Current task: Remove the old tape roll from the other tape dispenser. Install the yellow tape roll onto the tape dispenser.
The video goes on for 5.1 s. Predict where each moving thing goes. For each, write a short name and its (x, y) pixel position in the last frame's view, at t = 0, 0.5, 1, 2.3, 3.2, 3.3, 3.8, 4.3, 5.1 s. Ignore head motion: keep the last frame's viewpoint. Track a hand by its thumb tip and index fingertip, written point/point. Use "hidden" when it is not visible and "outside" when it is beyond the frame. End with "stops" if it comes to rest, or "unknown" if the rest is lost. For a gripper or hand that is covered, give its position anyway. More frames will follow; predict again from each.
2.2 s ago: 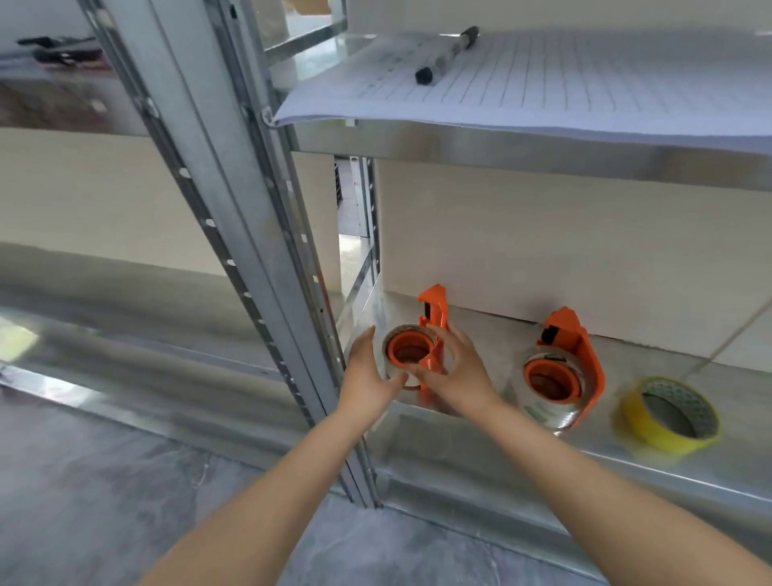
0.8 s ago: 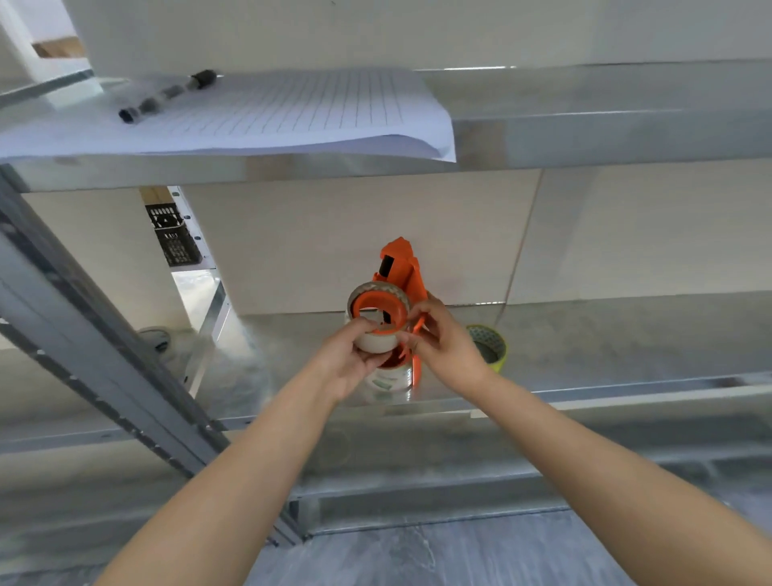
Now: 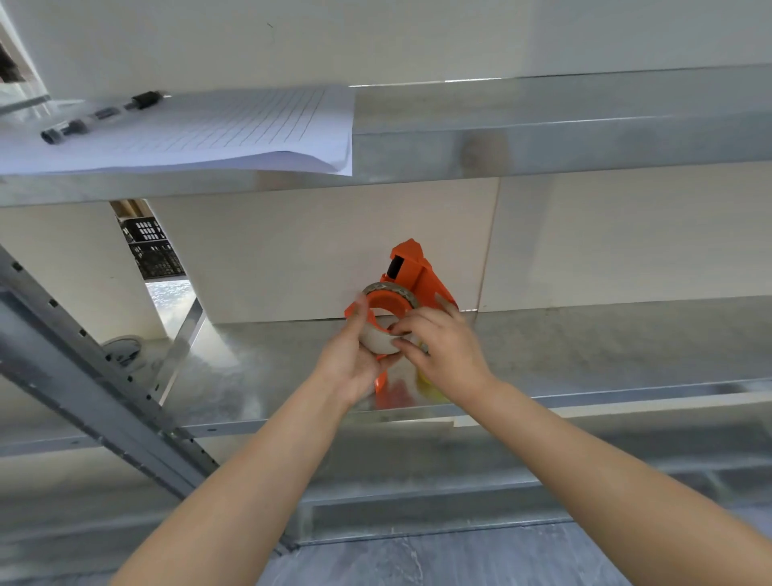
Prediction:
orange tape dispenser: (405, 294) (390, 319) (401, 298) (368, 297) (376, 282) (378, 285) (376, 291) (367, 333) (359, 339)
empty cardboard tape roll: (388, 318) (413, 279) (485, 313) (492, 358) stops
yellow tape roll: (428, 384) (428, 384) (428, 384) (452, 301) (361, 311) (362, 313) (371, 326) (350, 342) (337, 368)
left hand: (361, 292)/(398, 307) (358, 321)/(382, 312) (357, 316)/(379, 308) (317, 312)/(339, 307) (395, 314)/(366, 308) (398, 317)/(364, 309) (396, 342)/(376, 325) (383, 363)/(355, 342) (365, 387)/(342, 375)
right hand: (396, 341)/(398, 333) (429, 300)/(433, 296) (496, 326)/(500, 321) (451, 304)/(452, 308) (375, 338)/(383, 322) (373, 346)/(379, 322) (367, 284)/(363, 289) (364, 275)/(370, 292) (380, 279)/(376, 287)

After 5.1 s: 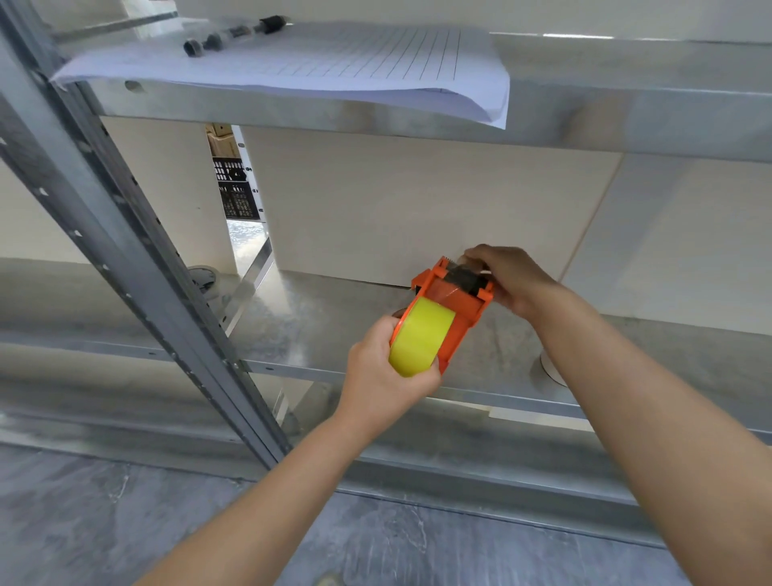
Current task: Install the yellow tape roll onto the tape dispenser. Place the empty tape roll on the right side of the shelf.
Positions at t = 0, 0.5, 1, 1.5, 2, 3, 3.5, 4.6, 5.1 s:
orange tape dispenser: (442, 312) (443, 311) (400, 304) (345, 307) (339, 309) (333, 312) (333, 312) hidden hidden
empty cardboard tape roll: (555, 365) (555, 365) (555, 365) (555, 365) (555, 365) (555, 365) (555, 365) outside outside
yellow tape roll: (421, 336) (420, 342) (362, 311) (324, 329) (323, 326) (319, 327) (319, 327) hidden hidden
left hand: (442, 361)/(421, 344) (439, 368)/(416, 350) (366, 307)/(357, 303) (318, 321)/(323, 325) (311, 313)/(311, 325) (422, 283)/(406, 254) (553, 346)/(525, 305) outside outside
right hand: (464, 253)/(460, 261) (454, 302)/(455, 303) (426, 301)/(396, 302) (345, 327)/(344, 310) (333, 314)/(344, 295) (427, 288)/(456, 271) (581, 361)/(617, 343) outside outside

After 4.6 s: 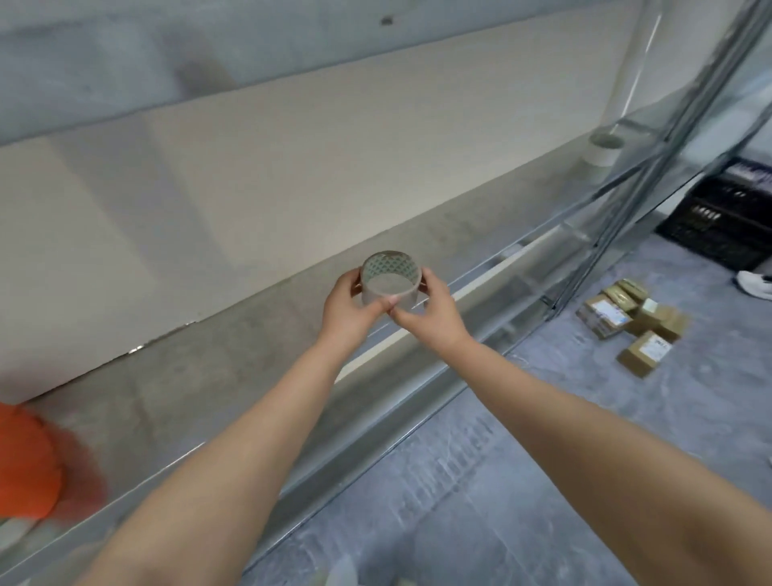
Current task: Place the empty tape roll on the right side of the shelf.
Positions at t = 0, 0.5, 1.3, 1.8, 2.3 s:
empty cardboard tape roll: (391, 279) (537, 235) (650, 169) (719, 138) (689, 120)
left hand: (395, 297)/(371, 268) (541, 254)/(517, 223) (650, 182)/(629, 159) (729, 147)/(694, 132) (691, 134)/(668, 115)
right hand: (385, 305)/(401, 272) (530, 258)/(550, 226) (640, 182)/(662, 159) (716, 155)/(727, 127) (684, 136)/(692, 112)

